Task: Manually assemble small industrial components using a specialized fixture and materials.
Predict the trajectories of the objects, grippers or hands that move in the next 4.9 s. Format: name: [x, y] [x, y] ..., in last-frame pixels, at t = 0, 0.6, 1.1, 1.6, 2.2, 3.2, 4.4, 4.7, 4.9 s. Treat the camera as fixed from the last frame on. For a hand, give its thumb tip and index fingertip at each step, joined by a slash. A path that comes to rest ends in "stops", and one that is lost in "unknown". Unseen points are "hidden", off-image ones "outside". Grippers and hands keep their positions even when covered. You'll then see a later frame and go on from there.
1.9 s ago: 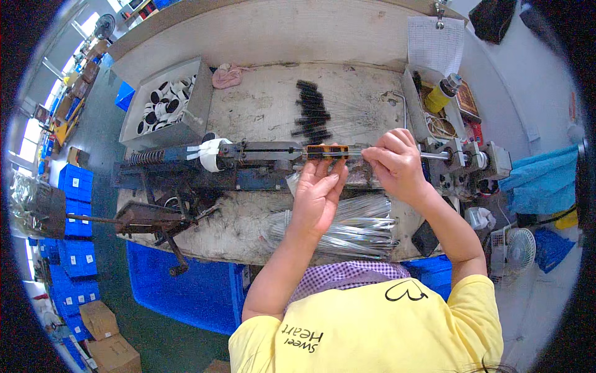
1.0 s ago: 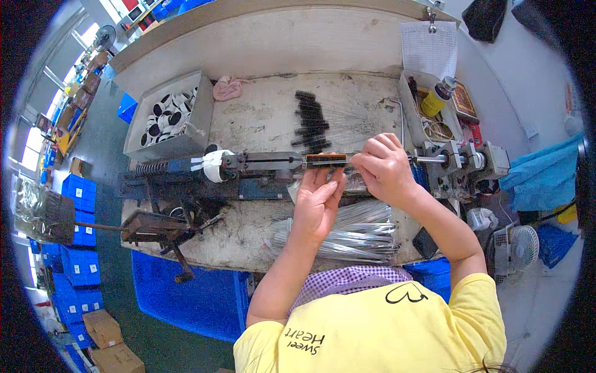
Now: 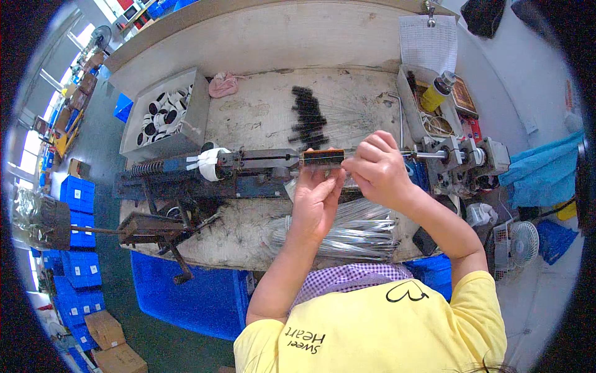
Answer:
orange grooved bristle holder: [323, 157] [323, 157] [323, 168] [342, 169] stops
flat metal blade: [326, 166] [353, 172] hidden hidden hidden hidden hidden hidden hidden
dark metal crank handle: [183, 278] [183, 278] [183, 278] [183, 278] [183, 278] [151, 287] [184, 275] stops
left hand: [333, 180]/[317, 152] [330, 178]/[311, 149] [329, 188]/[314, 164] [324, 238]/[320, 210] [185, 278]/[159, 287] [146, 275]/[144, 275] [279, 247]/[279, 234] [279, 245]/[280, 231] [280, 235]/[275, 216]
right hand: [353, 173]/[350, 170] [372, 164]/[362, 155] [533, 323]/[522, 343] unknown

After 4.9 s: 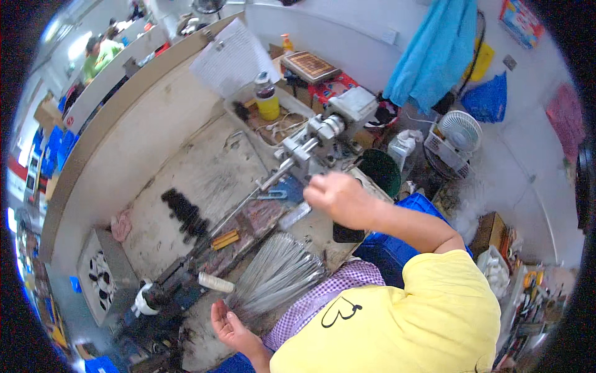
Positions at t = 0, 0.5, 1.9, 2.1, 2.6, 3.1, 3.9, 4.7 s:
orange grooved bristle holder: [224, 240] [224, 240] [224, 240] [224, 240] [222, 240] [221, 241] [241, 240] [215, 206]
flat metal blade: hidden hidden [213, 233] [195, 251] [194, 253] [237, 262] [235, 236] [204, 196]
white-wrapped clamp lever: [215, 283] [204, 278] [195, 290] [195, 290] [205, 280] [195, 290] stops
thin folded brush wire: [291, 219] [180, 206] [225, 223] [224, 225] [210, 238] [215, 231] stops
tuft of black bristles: hidden hidden hidden hidden hidden hidden [186, 331] [205, 241]
left hand: [228, 315]/[214, 304] [199, 273]/[212, 281] [202, 253]/[214, 242] [199, 283]/[217, 270] [215, 267]/[212, 265] [186, 328]/[194, 323] [184, 336]/[190, 332] [209, 244]/[220, 241]
right hand: [320, 202]/[316, 197] [208, 209]/[203, 198] [224, 237]/[218, 234] [205, 251]/[201, 246] [201, 253]/[200, 247] [251, 250]/[229, 248] [248, 234]/[245, 229] [221, 199]/[223, 191]

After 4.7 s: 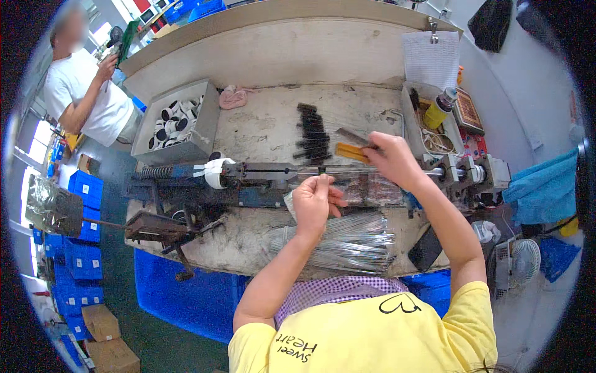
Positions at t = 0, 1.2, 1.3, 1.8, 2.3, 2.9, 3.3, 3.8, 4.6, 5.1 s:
orange grooved bristle holder: [352, 152] [323, 172] [323, 172] [322, 171] [322, 171] [322, 172] [321, 172] [320, 171] [320, 174] [344, 190]
flat metal blade: [353, 137] [325, 193] [321, 187] [331, 176] [323, 174] [324, 174] [324, 178] [348, 163] [361, 218] [396, 221]
left hand: [324, 175]/[333, 181] [329, 195]/[322, 171] [329, 195]/[320, 171] [329, 194]/[319, 168] [329, 193]/[319, 168] [328, 194]/[318, 168] [328, 192]/[317, 167] [328, 193]/[311, 164] [325, 194]/[316, 170] [310, 241]/[304, 220]
right hand: [365, 152]/[371, 147] [348, 191]/[347, 185] [343, 190]/[340, 184] [354, 179]/[351, 174] [352, 179]/[348, 174] [350, 179]/[348, 175] [354, 182]/[351, 178] [364, 173]/[357, 157] [377, 210]/[372, 198] [395, 230]/[396, 219]

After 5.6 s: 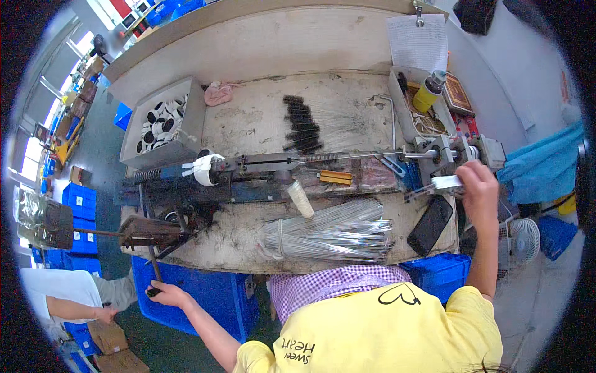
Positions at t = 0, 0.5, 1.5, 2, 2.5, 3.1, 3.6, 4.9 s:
orange grooved bristle holder: [335, 177] [335, 177] [335, 177] [335, 177] [334, 177] [332, 177] [340, 177] [323, 159]
flat metal blade: [446, 182] [367, 124] [400, 155] [324, 159] [299, 160] [332, 197] [346, 171] [321, 144]
white-wrapped clamp lever: [300, 200] [300, 200] [300, 200] [300, 200] [262, 187] [282, 193] stops
dark metal crank handle: [155, 291] [173, 282] stops
thin folded brush wire: [421, 191] [316, 103] [358, 146] [344, 157] stops
tuft of black bristles: hidden hidden hidden hidden hidden hidden [205, 227] [311, 163]
left hand: [152, 279]/[145, 289] [291, 221]/[273, 205] [310, 145]/[328, 144] [304, 169]/[316, 163] [264, 185]/[287, 180] [226, 225]/[230, 225] [198, 229]/[207, 229] [312, 164]/[323, 170]
right hand: [462, 182]/[460, 175] [380, 137]/[380, 131] [419, 147]/[414, 141] [334, 162]/[328, 154] [305, 164]/[303, 160] [351, 195]/[338, 184] [352, 177]/[352, 171] [333, 155]/[337, 152]

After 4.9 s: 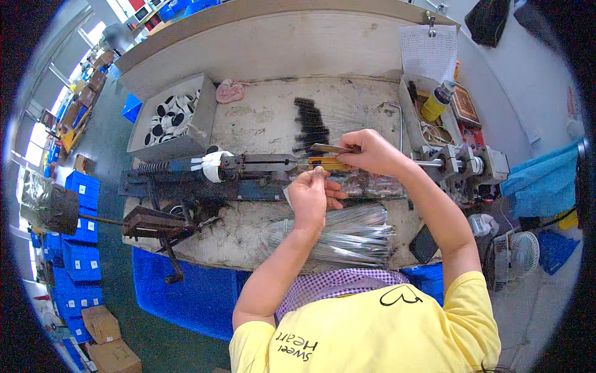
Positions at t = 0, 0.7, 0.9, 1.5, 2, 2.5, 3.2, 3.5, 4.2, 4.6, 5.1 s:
flat metal blade: [329, 148] [371, 135] [333, 180] [324, 168] [322, 166] [323, 165] [325, 169] [325, 171] [342, 152] [358, 178] [370, 209]
left hand: [319, 167]/[329, 174] [330, 184]/[326, 162] [332, 186]/[324, 160] [331, 182]/[318, 157] [331, 182]/[318, 157] [329, 183]/[319, 160] [330, 181]/[318, 158] [330, 182]/[320, 161] [330, 186]/[314, 156] [330, 185]/[316, 157] [326, 185]/[318, 160]
right hand: [340, 159]/[344, 157] [383, 146]/[381, 143] [354, 178]/[351, 173] [348, 170]/[342, 163] [348, 174]/[342, 166] [354, 172]/[349, 164] [352, 171]/[345, 163] [352, 169]/[347, 163] [359, 162]/[352, 149] [371, 173]/[362, 162] [372, 193]/[366, 177]

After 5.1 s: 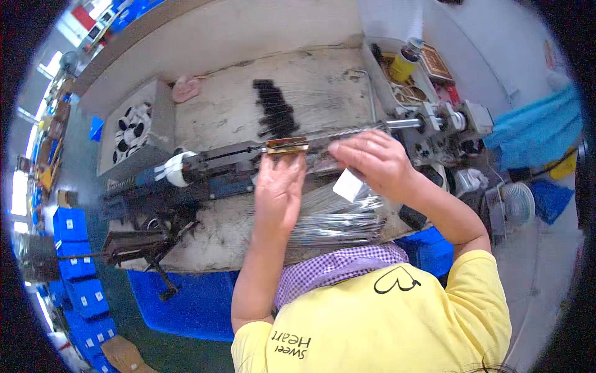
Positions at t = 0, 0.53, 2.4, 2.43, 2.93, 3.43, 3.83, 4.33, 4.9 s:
orange grooved bristle holder: [287, 145] [322, 157] stops
flat metal blade: [349, 185] [383, 194] [294, 96] [293, 93] [373, 109] [318, 136] [271, 149] [269, 149] [324, 146]
white-wrapped clamp lever: [257, 184] [257, 184] [257, 184] [257, 184] [257, 184] [257, 184] [246, 187] [265, 185] [280, 181]
thin folded brush wire: [324, 137] [324, 137] [304, 112] [304, 109] hidden hidden hidden hidden hidden
thin folded brush wire: hidden hidden [276, 107] [276, 105] [331, 115] [318, 138] [321, 138] [322, 140] [326, 132]
tuft of black bristles: [287, 144] [287, 144] [276, 119] [276, 117] hidden hidden hidden hidden hidden
left hand: [297, 166]/[283, 140] [308, 214]/[302, 193] [303, 231]/[317, 209] [310, 227]/[321, 206] [289, 120]/[300, 112] [280, 146]/[295, 140] [248, 187]/[276, 180] [280, 179]/[269, 172] [184, 230]/[194, 230]
right hand: [348, 167]/[338, 150] [384, 200]/[382, 191] [295, 111]/[295, 109] [292, 110]/[292, 108] [394, 105]/[382, 98] [328, 143]/[319, 135] [284, 150]/[275, 141] [281, 150]/[273, 144] [337, 158]/[329, 143]

